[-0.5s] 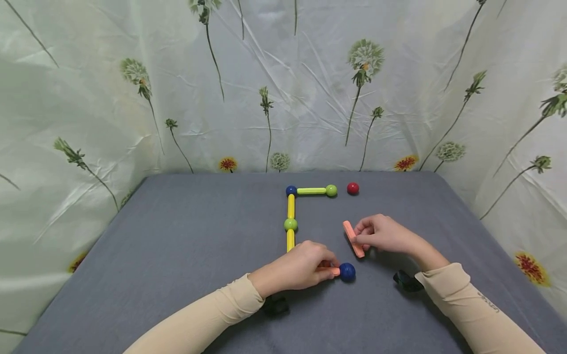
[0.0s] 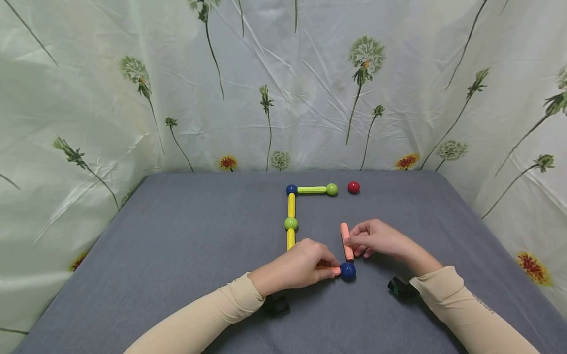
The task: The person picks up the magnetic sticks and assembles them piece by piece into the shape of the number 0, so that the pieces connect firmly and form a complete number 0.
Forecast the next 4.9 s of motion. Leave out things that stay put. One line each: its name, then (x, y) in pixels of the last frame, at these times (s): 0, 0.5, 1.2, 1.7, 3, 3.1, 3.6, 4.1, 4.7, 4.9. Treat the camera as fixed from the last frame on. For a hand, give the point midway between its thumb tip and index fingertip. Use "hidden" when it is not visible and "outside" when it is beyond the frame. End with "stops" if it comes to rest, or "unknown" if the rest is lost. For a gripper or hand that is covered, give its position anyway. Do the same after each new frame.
red magnetic ball: (353, 187) (353, 187) (353, 187) (353, 187) (353, 187) (353, 187) (353, 187) (354, 191) (349, 202) (347, 206)
left hand: (337, 275) (337, 274) (336, 274) (336, 274) (351, 271) stops
right hand: (345, 245) (343, 247) (341, 249) (344, 247) (356, 184) (355, 184) (351, 188) (353, 192) (349, 203) (345, 206)

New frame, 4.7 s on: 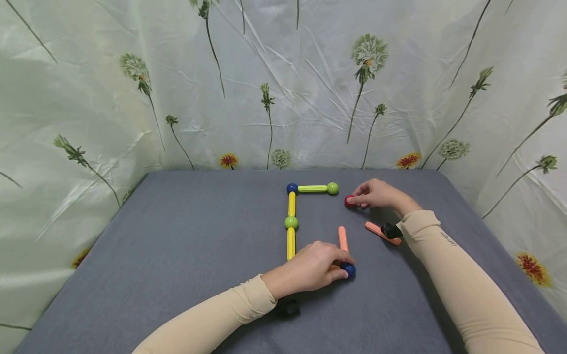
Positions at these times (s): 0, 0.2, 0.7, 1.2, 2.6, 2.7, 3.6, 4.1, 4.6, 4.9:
red magnetic ball: (350, 202) (347, 206) (343, 213) (341, 219) stops
left hand: (351, 273) (350, 273) (351, 272) (350, 272) (350, 269) (348, 263) (301, 194) (296, 190) stops
right hand: (349, 202) (346, 206) (342, 212) (339, 219) (342, 222) (344, 221) (375, 228) (379, 235) stops

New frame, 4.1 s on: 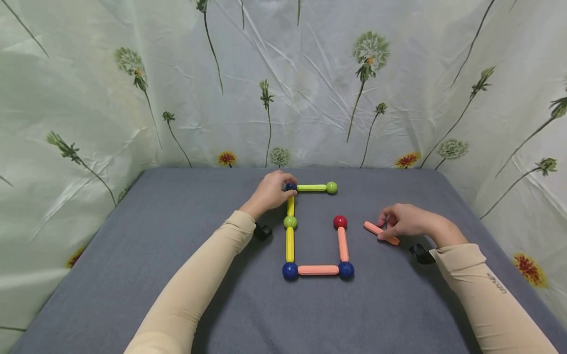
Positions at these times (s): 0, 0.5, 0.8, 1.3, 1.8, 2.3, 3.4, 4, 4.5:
pink magnetic stick: (382, 233) (381, 233) (379, 232) (367, 217) (356, 204) (346, 202) (339, 203) stops
left hand: (295, 190) (294, 186) (294, 186) (294, 186) (294, 186) (294, 186) (295, 186) (308, 186) (301, 182)
right hand: (378, 235) (379, 238) (379, 238) (366, 223) (354, 209) (345, 205) (336, 207) stops

